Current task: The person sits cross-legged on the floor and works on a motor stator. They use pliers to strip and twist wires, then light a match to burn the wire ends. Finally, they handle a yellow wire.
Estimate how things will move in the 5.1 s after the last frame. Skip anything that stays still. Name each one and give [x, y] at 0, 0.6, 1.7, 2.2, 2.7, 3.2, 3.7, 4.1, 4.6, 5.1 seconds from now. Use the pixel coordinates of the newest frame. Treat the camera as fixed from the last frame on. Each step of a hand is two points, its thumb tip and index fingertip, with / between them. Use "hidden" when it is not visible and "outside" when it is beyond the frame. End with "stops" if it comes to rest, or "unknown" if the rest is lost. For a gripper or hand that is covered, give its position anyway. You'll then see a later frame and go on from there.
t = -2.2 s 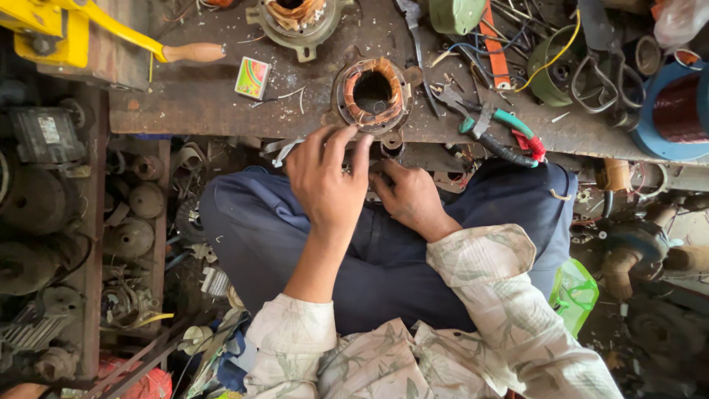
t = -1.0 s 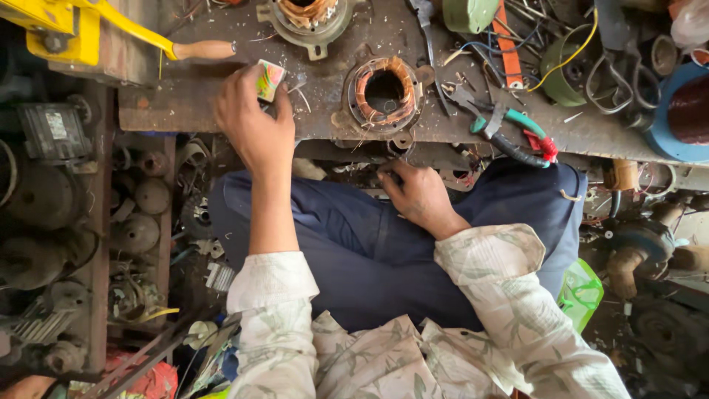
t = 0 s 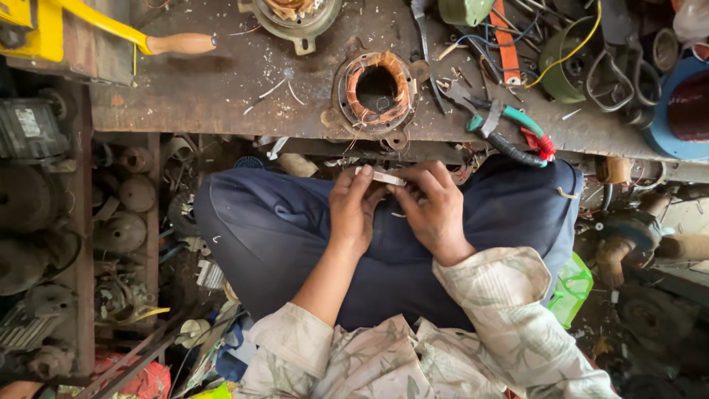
green and red matchbox: [385, 177] [376, 172] [390, 168] [401, 184] [264, 158] [256, 62] [260, 76] stops
wooden matchstick: hidden hidden [413, 171] [415, 175] [418, 179] [362, 148] [359, 146] [360, 142] [360, 144] [353, 150]
left hand: [365, 171]/[368, 171] [378, 172]/[367, 172] [386, 183]/[383, 158] [401, 196]/[398, 173] [283, 172]/[254, 158] [284, 75]/[242, 60] [277, 81]/[239, 59] [272, 79]/[240, 62] [269, 80]/[243, 63] [269, 78]/[246, 63]
right hand: [395, 185]/[404, 172] [393, 186]/[399, 180] [407, 187]/[415, 160] [424, 195]/[429, 194] [438, 186]/[441, 177] [376, 155]/[380, 150] [375, 152]/[379, 148] [377, 152]/[381, 146] [374, 152]/[378, 146] [368, 158]/[370, 151]

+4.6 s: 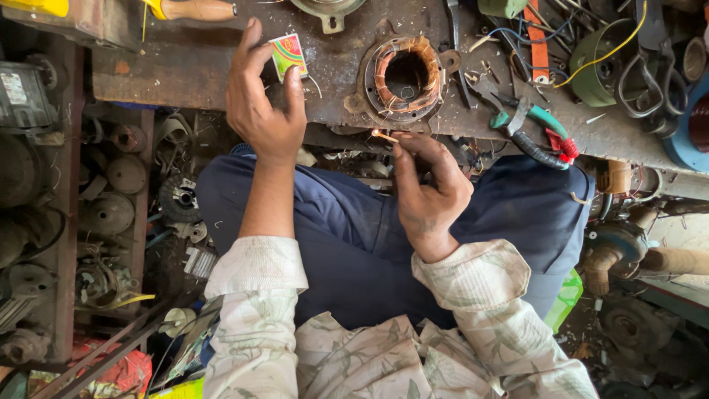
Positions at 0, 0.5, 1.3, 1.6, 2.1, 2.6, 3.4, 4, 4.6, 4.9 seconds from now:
wooden matchstick: [387, 137] [379, 143] [399, 125] [397, 127] [388, 139] [400, 161] [447, 129] [445, 138] [442, 138] [460, 132]
left hand: [294, 65]/[269, 45] [294, 63]/[272, 45] [294, 64]/[273, 49] [294, 63]/[273, 49] [293, 65]/[274, 49] [292, 63]/[274, 49] [292, 64]/[275, 51] [293, 64]/[279, 52] stops
right hand: [401, 147]/[406, 140] [393, 153]/[397, 145] [409, 138]/[423, 132] [408, 141]/[421, 135] [397, 151]/[409, 143] [410, 166]/[423, 163] [459, 132]/[468, 129] [455, 140]/[464, 138] [454, 141]/[462, 141] [473, 132]/[480, 134]

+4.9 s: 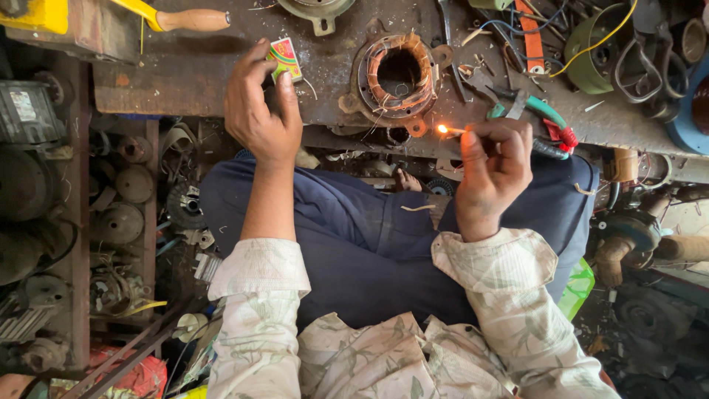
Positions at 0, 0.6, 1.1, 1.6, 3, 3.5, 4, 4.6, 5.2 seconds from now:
wooden matchstick: [453, 131] [465, 82] [467, 82] [480, 88] [456, 97] [498, 358] hidden hidden hidden
left hand: [284, 70]/[270, 62] [285, 70]/[272, 60] [286, 70]/[273, 60] [284, 70]/[272, 62] [285, 68]/[273, 60] [285, 71]/[275, 63] [342, 113]/[323, 98] [443, 118]/[444, 102] [434, 109]/[435, 105]
right hand: [467, 131]/[474, 133] [478, 84]/[483, 84] [481, 85]/[485, 85] [494, 89]/[498, 92] [470, 99]/[470, 99] [514, 334]/[520, 328] [423, 143]/[447, 119] [453, 116]/[458, 109] [483, 122]/[489, 115]

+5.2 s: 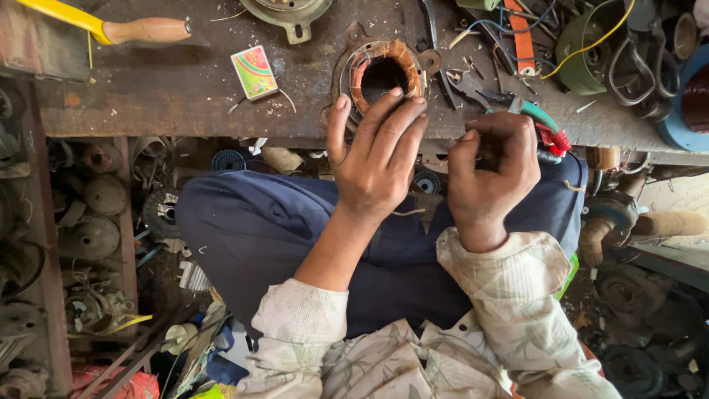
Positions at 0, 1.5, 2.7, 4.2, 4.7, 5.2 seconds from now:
left hand: [421, 121]/[422, 117] [413, 51]/[426, 14] [416, 69]/[420, 53] [297, 157]/[285, 150] [355, 153]/[342, 147] [399, 147]/[376, 129]
right hand: [472, 133]/[478, 126] [442, 73]/[452, 42] [432, 84]/[450, 70] [420, 206]/[428, 205] [662, 293]/[671, 295] [548, 318]/[552, 325]

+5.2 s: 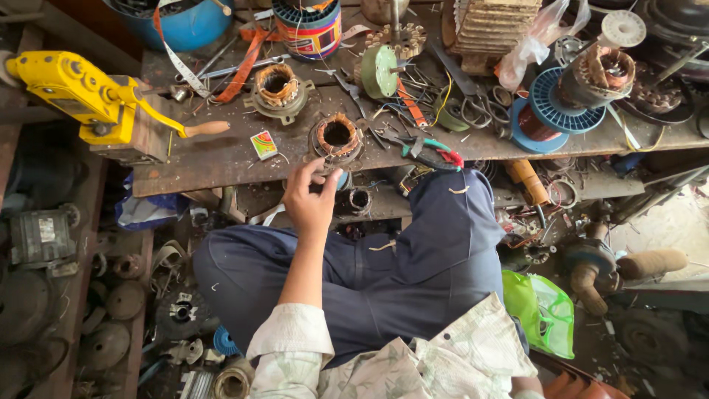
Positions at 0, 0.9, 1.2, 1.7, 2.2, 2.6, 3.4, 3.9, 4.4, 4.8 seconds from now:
small scrap of sandpaper: hidden hidden hidden [462, 209] hidden hidden [419, 195] stops
left hand: [337, 172]/[322, 162] [332, 174]/[317, 168] [318, 185]/[303, 180] [317, 198]/[300, 184] [333, 190]/[300, 175] [329, 188]/[306, 180] [328, 185]/[304, 173] [326, 193]/[307, 179] [318, 194]/[290, 177] [324, 188]/[300, 173]
right hand: [517, 326]/[525, 333] [495, 306]/[499, 311] [498, 297]/[501, 300] [479, 203]/[481, 198] [429, 203]/[429, 196] stops

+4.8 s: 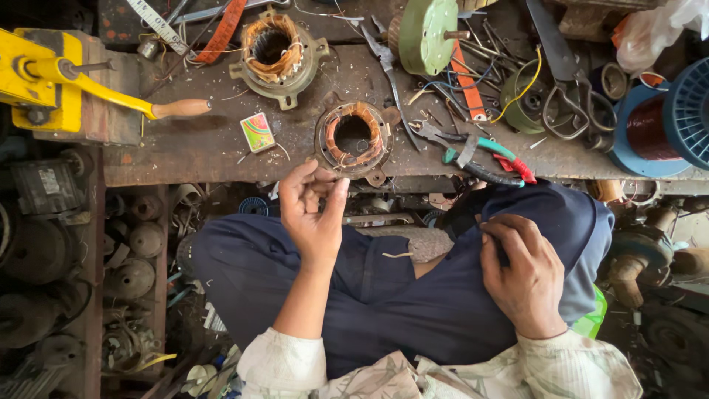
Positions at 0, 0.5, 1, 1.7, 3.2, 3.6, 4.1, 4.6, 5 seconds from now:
yellow wire: [527, 88] [527, 88] [527, 88] [527, 88] [575, 92] [434, 171] [367, 280] [394, 270] [344, 314]
left hand: [344, 185]/[313, 164] [341, 179]/[314, 156] [332, 203]/[310, 166] [330, 194]/[301, 173] [499, 172]/[508, 159] [413, 147]/[430, 118] [327, 229]/[345, 220] [327, 270]/[348, 253] [280, 274]/[279, 267]
right hand: [487, 235]/[485, 227] [485, 235]/[484, 227] [485, 234]/[484, 226] [483, 235]/[482, 228] [613, 118]/[610, 117] [493, 200]/[504, 203] [402, 305]/[410, 296] [471, 264]/[448, 269] [375, 356]/[383, 348]

